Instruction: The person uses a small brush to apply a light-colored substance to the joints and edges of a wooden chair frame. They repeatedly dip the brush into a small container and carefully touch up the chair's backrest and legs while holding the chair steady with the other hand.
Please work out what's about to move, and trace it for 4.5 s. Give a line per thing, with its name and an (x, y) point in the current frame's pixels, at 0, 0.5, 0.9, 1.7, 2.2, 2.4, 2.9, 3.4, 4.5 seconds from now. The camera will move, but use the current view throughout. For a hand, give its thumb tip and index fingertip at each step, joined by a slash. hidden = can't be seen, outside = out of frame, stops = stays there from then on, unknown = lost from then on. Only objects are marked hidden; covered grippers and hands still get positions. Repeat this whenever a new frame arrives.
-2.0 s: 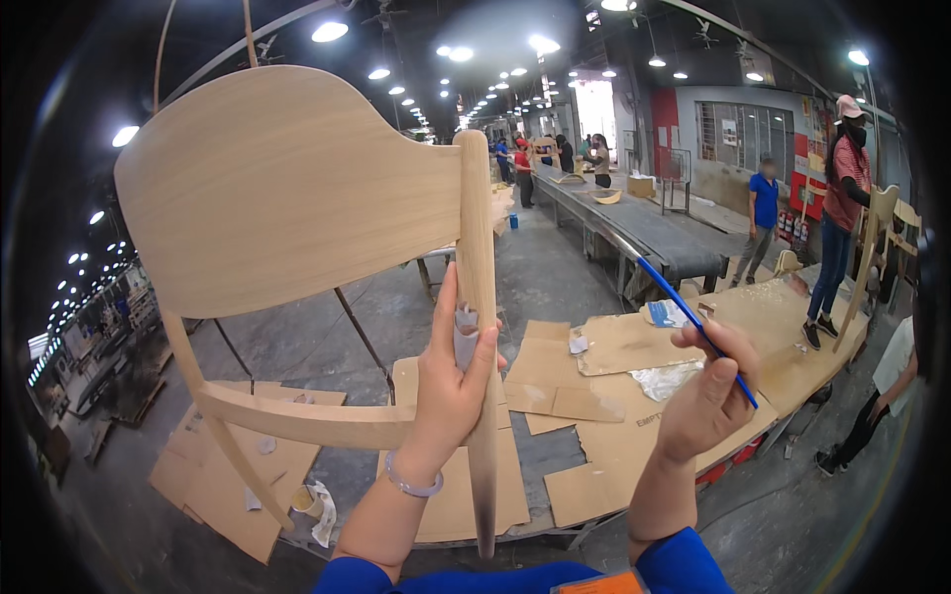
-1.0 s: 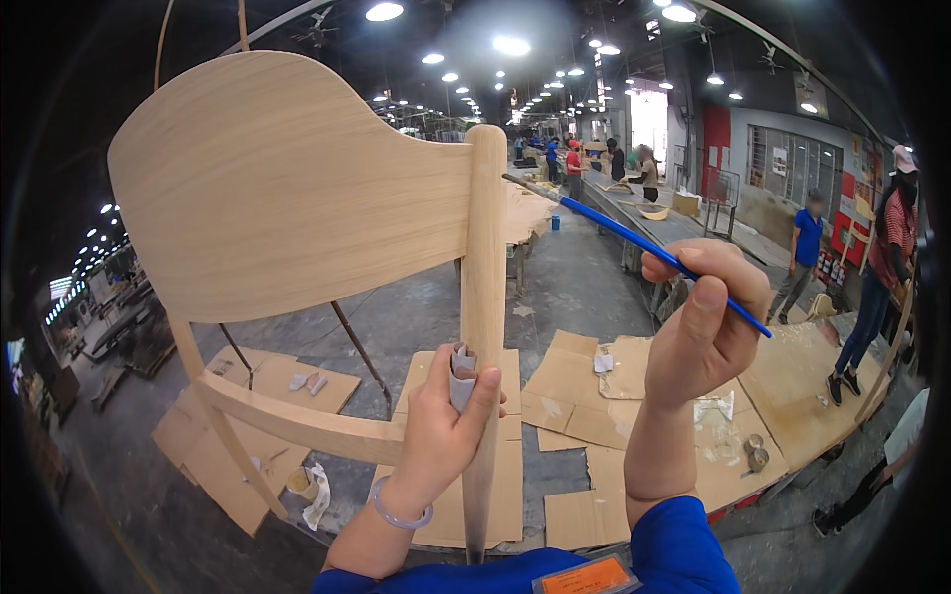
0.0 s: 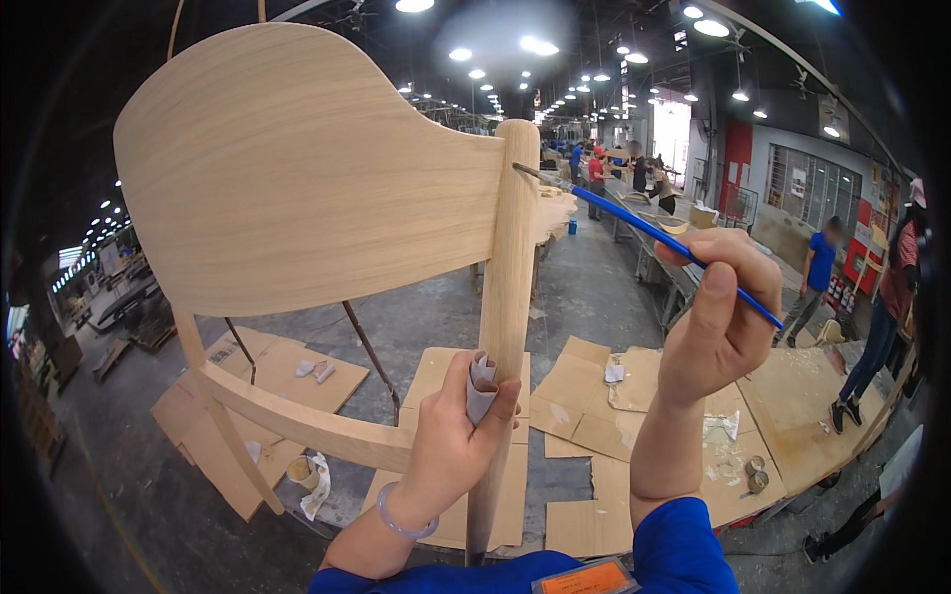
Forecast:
wooden chair back frame: (315, 232) (307, 235) (304, 233) (292, 235) (284, 237) (280, 238) (271, 241) (260, 241) (251, 250)
small blue paintbrush: (654, 232) (638, 232) (628, 220) (591, 214) (570, 211) (555, 212) (536, 215) (515, 213) (458, 219)
folded gray sandpaper: (481, 388) (471, 388) (466, 384) (448, 378) (436, 376) (431, 376) (418, 375) (404, 375) (380, 370)
left hand: (516, 378)/(502, 374) (506, 380)/(490, 372) (500, 379)/(482, 367) (481, 369)/(463, 360) (465, 366)/(456, 358) (459, 364)/(451, 364) (444, 365)/(438, 361) (428, 364)/(425, 358) (400, 358)/(400, 360)
right hand: (712, 263)/(707, 241) (704, 259)/(693, 238) (703, 253)/(684, 227) (655, 240)/(649, 224) (640, 237)/(627, 213) (612, 236)/(610, 219) (602, 237)/(592, 217) (582, 230)/(573, 210) (512, 232)/(507, 214)

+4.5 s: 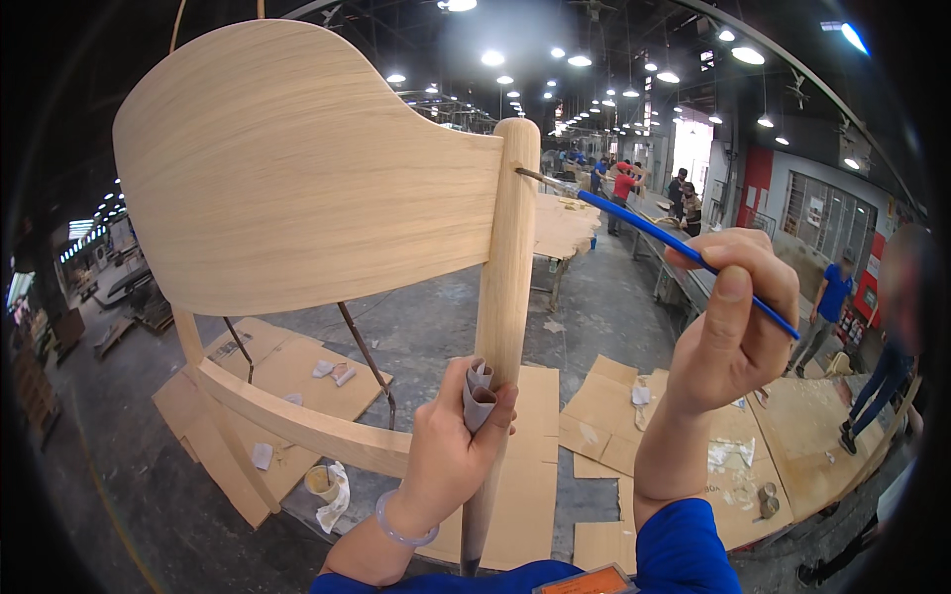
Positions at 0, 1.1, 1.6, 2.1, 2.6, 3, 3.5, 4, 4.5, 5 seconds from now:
wooden chair back frame: (312, 232) (277, 205) (252, 194) (235, 194) (242, 186) (247, 191) (145, 230) (115, 250) (110, 254) (105, 258)
small blue paintbrush: (661, 236) (606, 336) (640, 526) (650, 576) outside outside (68, 405) (43, 266) (58, 251) (60, 252)
folded gray sandpaper: (477, 395) (434, 301) (384, 262) (208, 302) (118, 331) (125, 373) (117, 399) (109, 404) (109, 411) (109, 416)
left hand: (511, 383)/(496, 382) (456, 294)/(451, 300) (403, 252)/(394, 253) (204, 298)/(200, 293) (127, 325)/(144, 327) (130, 372)/(143, 358) (117, 394)/(128, 382) (108, 397)/(108, 373) (107, 401)/(108, 378) (107, 406)/(108, 382)
right hand: (733, 266)/(714, 243) (627, 364)/(619, 352) (672, 533)/(655, 529) (681, 588)/(666, 583) outside outside (70, 445)/(71, 416) (44, 263)/(46, 256) (59, 241)/(60, 238) (60, 244)/(62, 239)

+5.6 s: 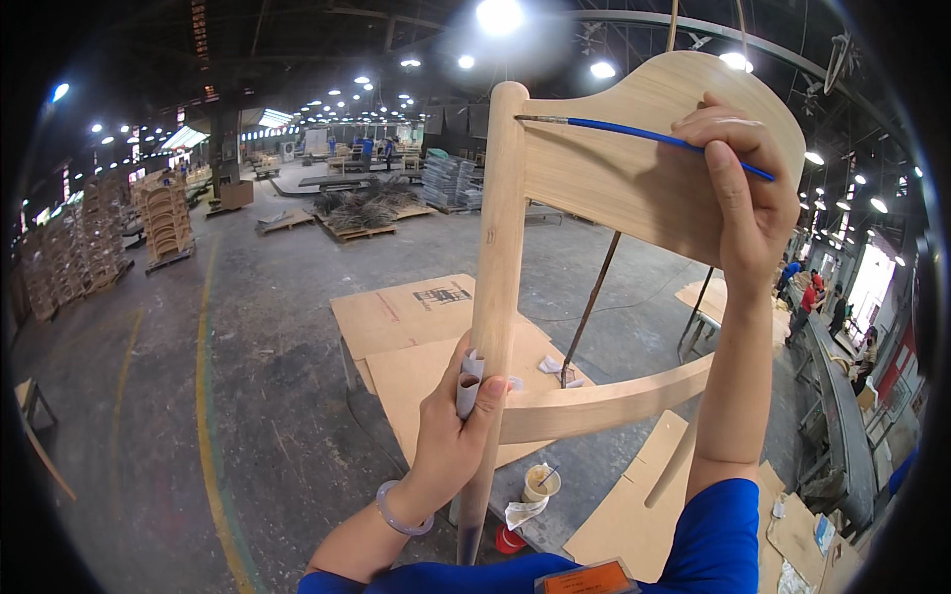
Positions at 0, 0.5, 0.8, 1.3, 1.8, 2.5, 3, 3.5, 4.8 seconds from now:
wooden chair back frame: (627, 189) (613, 184) (610, 183) (596, 181) (588, 179) (581, 180) (566, 176) (552, 172) (506, 343)
small blue paintbrush: (649, 135) (634, 129) (629, 127) (616, 125) (608, 120) (598, 122) (590, 124) (567, 112) (553, 493)
folded gray sandpaper: (470, 385) (462, 378) (460, 378) (452, 376) (447, 376) (442, 374) (432, 371) (421, 367) (340, 339)
left hand: (500, 377)/(477, 329) (491, 371)/(469, 325) (489, 370)/(468, 324) (482, 369)/(461, 327) (476, 369)/(457, 327) (471, 368)/(454, 328) unknown
right hand: (711, 144)/(691, 134) (697, 135)/(677, 125) (694, 133)/(671, 124) (682, 130)/(660, 122) (674, 129)/(651, 118) (667, 127)/(642, 119) (654, 125)/(630, 118) (643, 110)/(614, 103) (555, 490)/(557, 492)

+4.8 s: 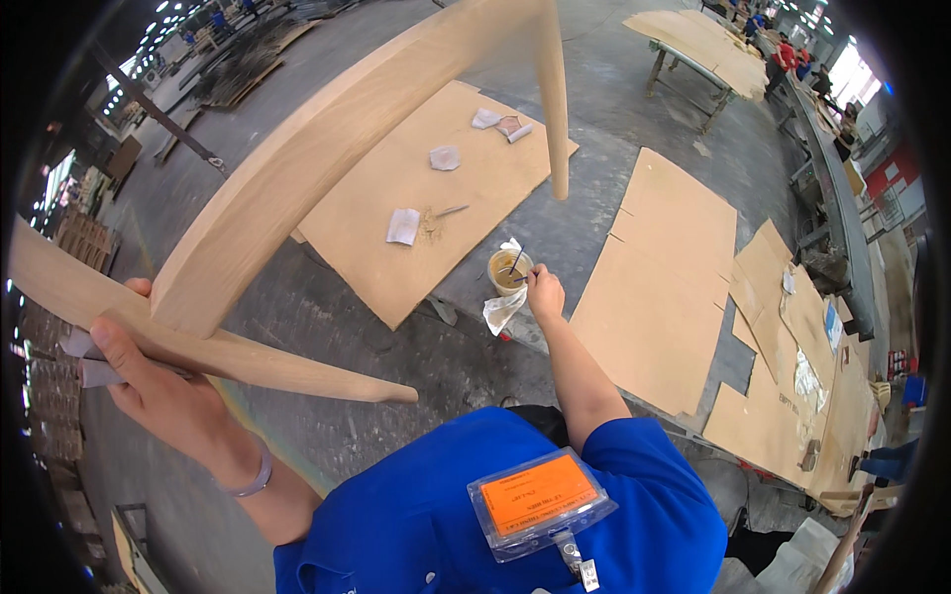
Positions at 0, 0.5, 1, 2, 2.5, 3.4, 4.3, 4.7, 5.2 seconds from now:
wooden chair back frame: (312, 148) (318, 152) (289, 147) hidden hidden hidden hidden hidden hidden
small blue paintbrush: (528, 276) (531, 268) (532, 267) (185, 147) hidden hidden hidden hidden hidden
folded gray sandpaper: (89, 358) (85, 375) (83, 389) (97, 413) (93, 413) (100, 384) (99, 379) (98, 384) (96, 389)
left hand: (96, 325)/(122, 292) (93, 340)/(112, 308) (87, 353)/(100, 320) (86, 387)/(94, 359) (85, 396)/(65, 372) (94, 364)/(73, 349) (95, 360)/(75, 348) (93, 365)/(74, 353) (90, 371)/(75, 358)
right hand: (528, 272)/(533, 274) (539, 262)/(542, 264) (545, 263)/(543, 265) outside/(292, 45) unknown

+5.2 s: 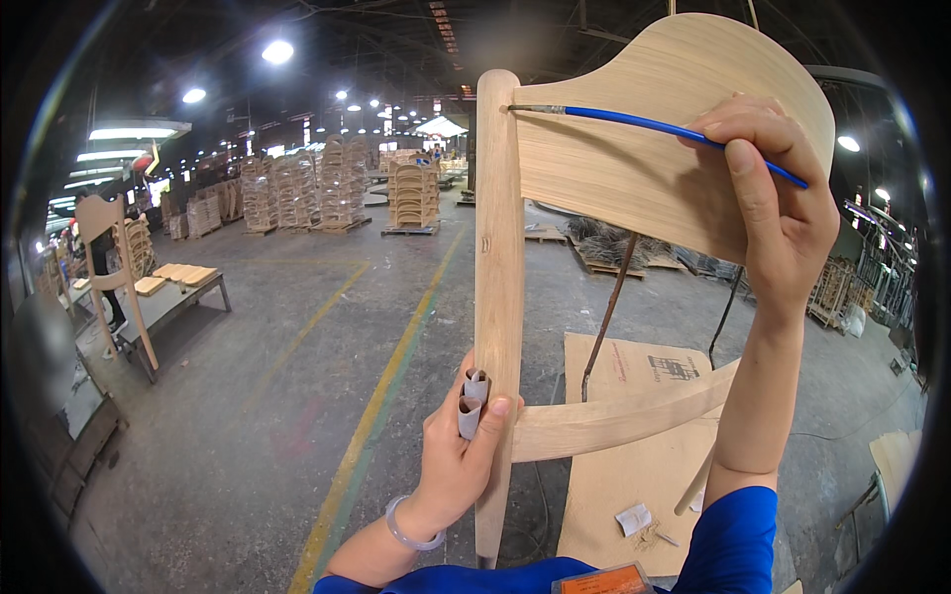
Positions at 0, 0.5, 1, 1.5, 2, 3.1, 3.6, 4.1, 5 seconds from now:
wooden chair back frame: (640, 183) (624, 180) (614, 176) (604, 173) (591, 171) (564, 166) (566, 166) (558, 165) (510, 151)
small blue paintbrush: (663, 126) (638, 126) (623, 125) (608, 120) (591, 119) (560, 116) (566, 118) (595, 84) (648, 452)
folded gray sandpaper: (473, 404) (464, 396) (463, 390) (460, 385) (453, 383) (435, 375) (441, 377) (432, 367) (333, 275)
left hand: (502, 400)/(479, 351) (491, 392)/(472, 346) (489, 383)/(470, 341) (485, 378)/(465, 335) (478, 375)/(458, 329) (456, 364)/(449, 332) (465, 368)/(443, 327) (456, 358)/(437, 322) (347, 266)/(355, 272)
right hand: (731, 148)/(711, 136) (704, 143)/(688, 129) (688, 139)/(670, 129) (670, 134)/(655, 125) (655, 131)/(639, 123) (620, 122)/(604, 114) (625, 125)/(610, 117) (676, 108)/(647, 92) (677, 462)/(669, 465)

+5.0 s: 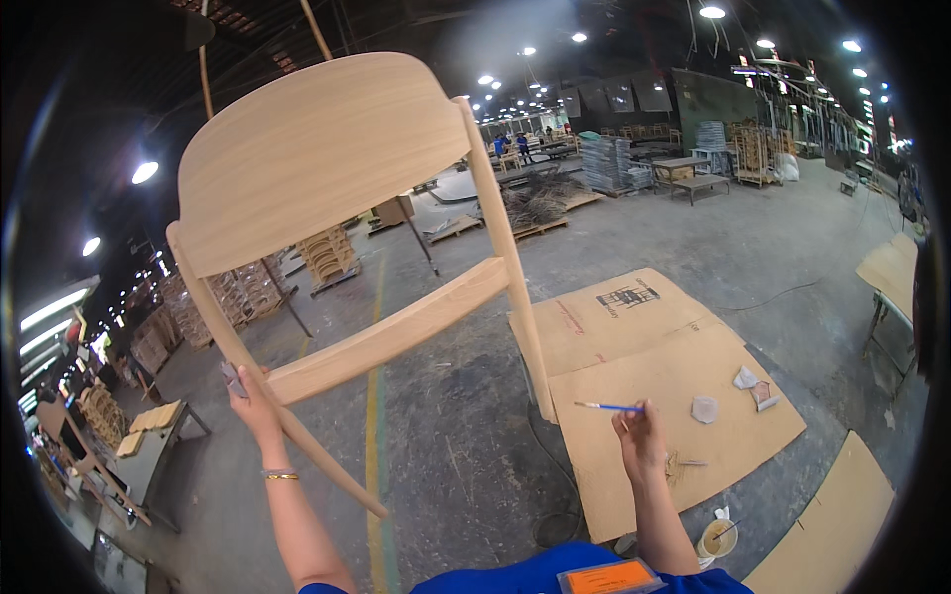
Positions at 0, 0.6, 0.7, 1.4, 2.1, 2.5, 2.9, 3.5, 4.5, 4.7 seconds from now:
wooden chair back frame: (334, 186) (338, 183) (348, 179) (326, 187) (279, 212) (269, 216) (257, 221) (248, 225) (171, 281) (158, 292)
small blue paintbrush: (612, 407) (614, 421) (612, 418) (588, 411) (561, 384) (553, 384) (537, 376) (544, 413) (224, 424) (207, 414)
folded gray sandpaper: (235, 380) (222, 395) (223, 395) (139, 317) (127, 305) (120, 314) (117, 310) (192, 461) (228, 487) (228, 505)
left hand: (240, 367)/(252, 368) (230, 382)/(241, 380) (229, 384)/(241, 382) (149, 305)/(163, 296) (129, 281)/(144, 277) (121, 295)/(136, 287) (121, 297)/(138, 294) (182, 446)/(196, 426) (248, 500)/(250, 464) (251, 514)/(240, 469)
right hand: (649, 403)/(642, 410) (594, 436)/(614, 413) (591, 435)/(612, 412) (568, 416)/(585, 401) (546, 398)/(555, 379) (538, 397)/(547, 378) (525, 389)/(535, 369) (531, 422)/(538, 426) (239, 496)/(217, 496) (234, 487)/(219, 488)

